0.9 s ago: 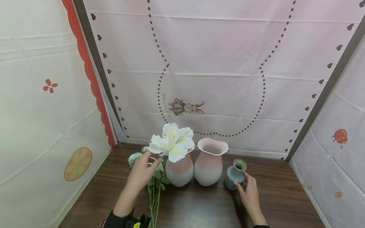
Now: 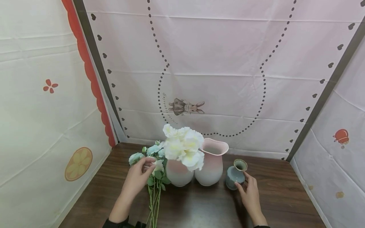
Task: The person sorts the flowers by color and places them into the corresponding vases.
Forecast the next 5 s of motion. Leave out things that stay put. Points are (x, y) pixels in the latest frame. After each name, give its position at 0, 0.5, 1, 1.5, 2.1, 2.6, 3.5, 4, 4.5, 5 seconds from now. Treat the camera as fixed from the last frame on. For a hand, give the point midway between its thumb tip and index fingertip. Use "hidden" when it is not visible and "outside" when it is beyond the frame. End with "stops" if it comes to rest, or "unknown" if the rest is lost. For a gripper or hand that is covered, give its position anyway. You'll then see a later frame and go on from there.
white iris flower: (158, 165) (158, 165) (158, 165) (158, 165) (158, 165) (158, 165) (150, 163) (149, 164) (149, 161) (145, 157)
left hand: (149, 162) (147, 166) (146, 172) (146, 176) (147, 178) (147, 179) (145, 179) (145, 181) (144, 179) (142, 174)

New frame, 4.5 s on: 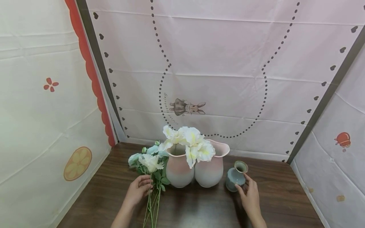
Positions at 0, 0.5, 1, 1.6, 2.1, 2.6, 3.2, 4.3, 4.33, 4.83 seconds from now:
white iris flower: (151, 162) (147, 157) (143, 153) (135, 149) (124, 147) (124, 142) (125, 136) (126, 114) (127, 113) (137, 111)
left hand: (144, 179) (142, 174) (141, 169) (135, 166) (129, 161) (131, 156) (135, 149) (141, 129) unknown

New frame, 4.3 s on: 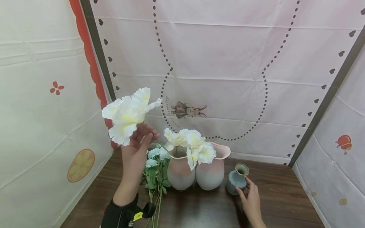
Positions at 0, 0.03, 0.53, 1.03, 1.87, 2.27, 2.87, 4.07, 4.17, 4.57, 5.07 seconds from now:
white iris flower: (129, 115) (130, 115) (139, 113) (143, 113) (158, 120) (172, 143) (172, 153) stops

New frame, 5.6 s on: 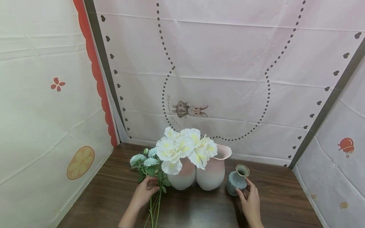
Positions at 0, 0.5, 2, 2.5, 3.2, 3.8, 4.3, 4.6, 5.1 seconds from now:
light blue peony sprig: (156, 158) (156, 158) (156, 159) (156, 158) (154, 156) (153, 152) (147, 147) (140, 141) (130, 135)
left hand: (151, 182) (152, 187) (151, 189) (152, 190) (149, 187) (145, 183) (140, 176) (137, 174) (132, 170)

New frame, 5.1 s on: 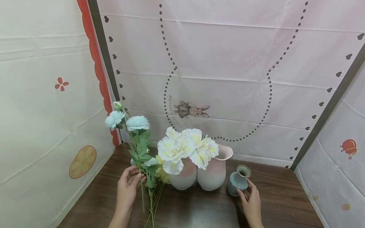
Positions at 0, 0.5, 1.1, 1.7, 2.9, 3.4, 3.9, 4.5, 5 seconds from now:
light blue peony sprig: (132, 134) (131, 130) (133, 126) (138, 118) (173, 112) (190, 112) (205, 108) (218, 102) (229, 96)
left hand: (134, 170) (133, 168) (135, 165) (142, 159) (170, 156) (182, 157) (195, 152) (206, 144) (216, 136)

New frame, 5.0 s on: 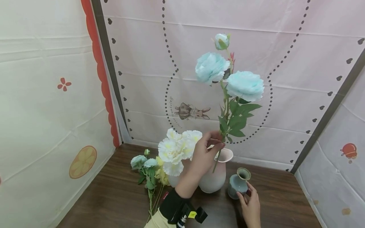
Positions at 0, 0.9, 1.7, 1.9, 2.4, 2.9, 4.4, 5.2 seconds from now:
light blue peony sprig: (229, 98) (229, 96) (223, 94) (227, 100) (236, 103) (234, 103) (223, 141) (223, 141)
left hand: (216, 138) (217, 132) (218, 129) (218, 131) (219, 133) (217, 133) (200, 120) (176, 113)

